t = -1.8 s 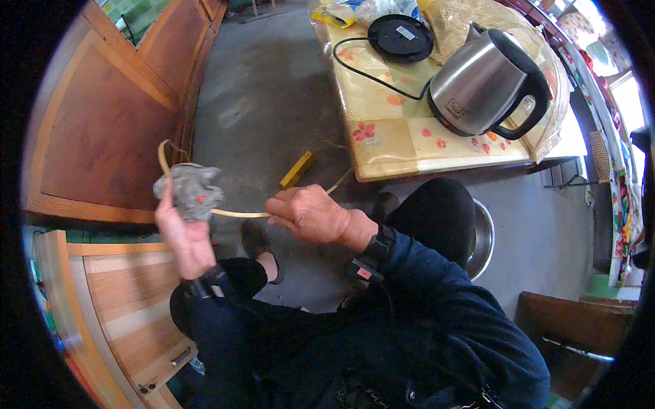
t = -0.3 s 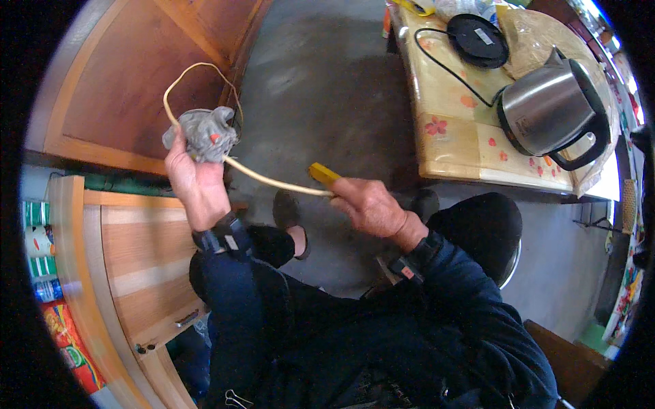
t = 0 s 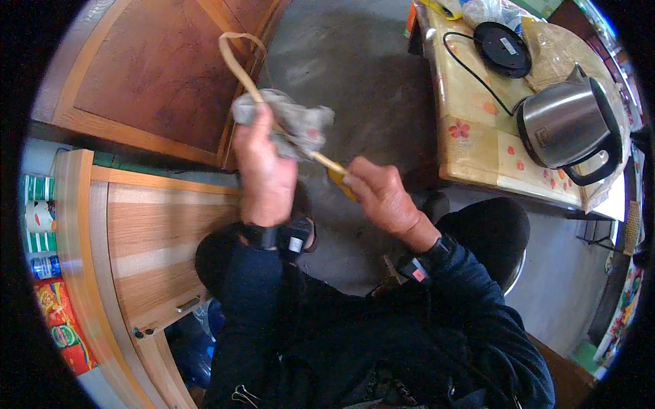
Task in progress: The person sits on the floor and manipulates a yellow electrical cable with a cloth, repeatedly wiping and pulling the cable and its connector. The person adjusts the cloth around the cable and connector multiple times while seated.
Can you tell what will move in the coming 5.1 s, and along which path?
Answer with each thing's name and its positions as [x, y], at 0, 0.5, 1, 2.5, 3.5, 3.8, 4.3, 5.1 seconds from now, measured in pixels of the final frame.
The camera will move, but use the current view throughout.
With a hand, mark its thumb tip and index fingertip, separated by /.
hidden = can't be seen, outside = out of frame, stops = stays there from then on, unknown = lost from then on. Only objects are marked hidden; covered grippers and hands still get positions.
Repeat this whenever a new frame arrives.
grey cleaning cloth: [287, 123] [222, 96] [267, 112] [356, 158] [352, 152] [284, 115] [311, 128] [263, 105]
yellow power strip with pale yellow cable: [342, 182] [348, 218] [381, 192] [372, 245] [376, 249] [354, 210] [375, 238] [382, 257]
left hand: [252, 102]/[267, 96] [188, 89]/[204, 74] [232, 93]/[252, 83] [339, 122]/[344, 125] [315, 111]/[337, 113] [237, 83]/[259, 74] [251, 101]/[286, 95] [212, 77]/[247, 74]
right hand: [348, 183]/[353, 181] [344, 210]/[353, 207] [341, 221]/[348, 215] [350, 207]/[351, 215] [349, 216]/[352, 218] [361, 210]/[366, 209] [369, 186]/[368, 200] [363, 198]/[365, 213]

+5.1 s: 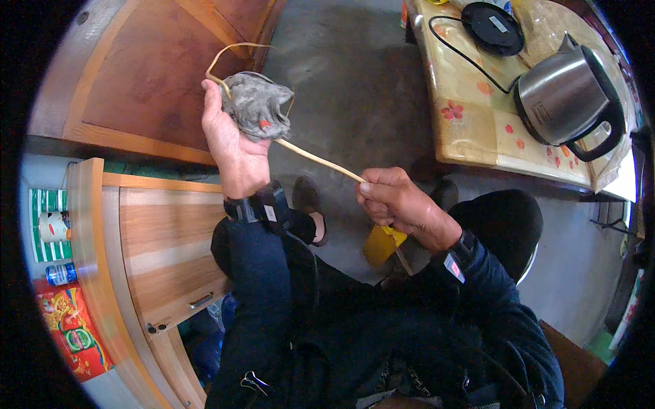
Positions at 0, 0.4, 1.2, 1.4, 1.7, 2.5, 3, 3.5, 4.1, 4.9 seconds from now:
grey cleaning cloth: [258, 104] [324, 132] [330, 127] [293, 119] [270, 118] [334, 136] [336, 128] [335, 140] [350, 142] [327, 162]
yellow power strip with pale yellow cable: [383, 243] [384, 235] [368, 198] [345, 198] [339, 204] [350, 199] [347, 197] [323, 199] [322, 198] hidden
left hand: [207, 83]/[240, 77] [285, 103]/[310, 110] [291, 93]/[315, 95] [253, 91]/[276, 90] [229, 94]/[255, 92] [298, 96]/[321, 102] [287, 87]/[322, 94] [309, 106]/[325, 100] [316, 103]/[328, 101] [306, 72]/[314, 73]
right hand: [360, 186]/[364, 200] [363, 170]/[365, 185] [364, 191]/[362, 171] [353, 231]/[346, 171] [343, 232]/[339, 181] [354, 230]/[350, 179] [352, 227]/[352, 179] [351, 155]/[364, 111] [359, 112]/[343, 122] [327, 171]/[332, 154]

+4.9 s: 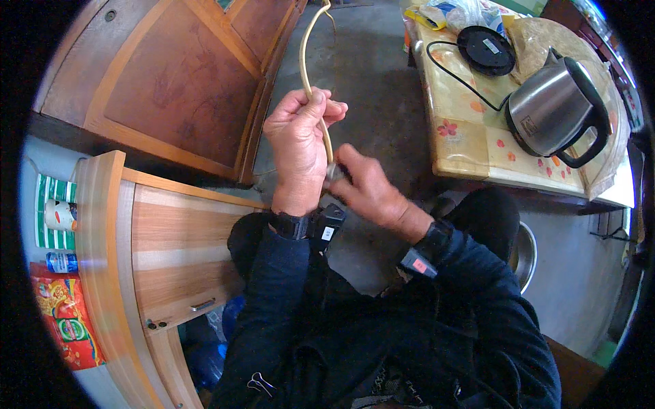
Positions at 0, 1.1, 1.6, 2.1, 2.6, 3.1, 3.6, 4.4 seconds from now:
grey cleaning cloth: [334, 174] [333, 177] [328, 179] [349, 161] [361, 129] [404, 120] [387, 127] [409, 185]
yellow power strip with pale yellow cable: hidden [328, 158] [339, 176] [351, 196] [362, 176] [355, 169] [349, 169] [349, 152]
left hand: [319, 91]/[325, 93] [274, 97]/[284, 99] [267, 94]/[278, 94] [303, 92]/[334, 97] [378, 202]/[364, 168] [373, 198]/[351, 149] [372, 187]/[353, 145] [366, 172]/[338, 133]
right hand: [334, 182]/[338, 167] [342, 191]/[338, 171] [334, 194]/[333, 170] [360, 162]/[359, 144] [388, 120]/[382, 115] [423, 109]/[423, 104] [384, 155]/[385, 128] [397, 163]/[397, 164]

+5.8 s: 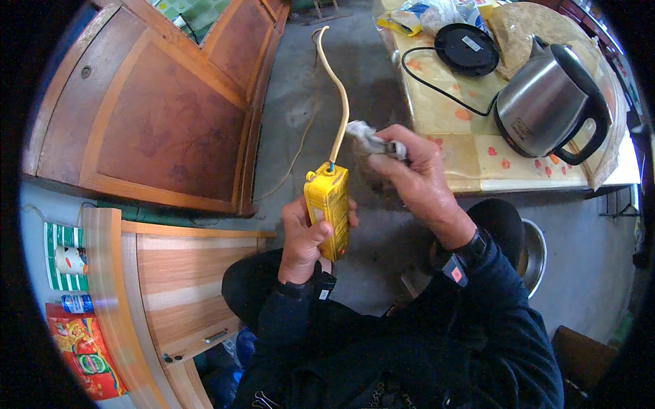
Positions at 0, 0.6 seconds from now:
grey cleaning cloth: [375, 151] [344, 161]
yellow power strip with pale yellow cable: [329, 210] [339, 219]
left hand: [330, 226]/[341, 190] [327, 229]/[355, 195]
right hand: [368, 163]/[371, 152] [364, 175]/[363, 165]

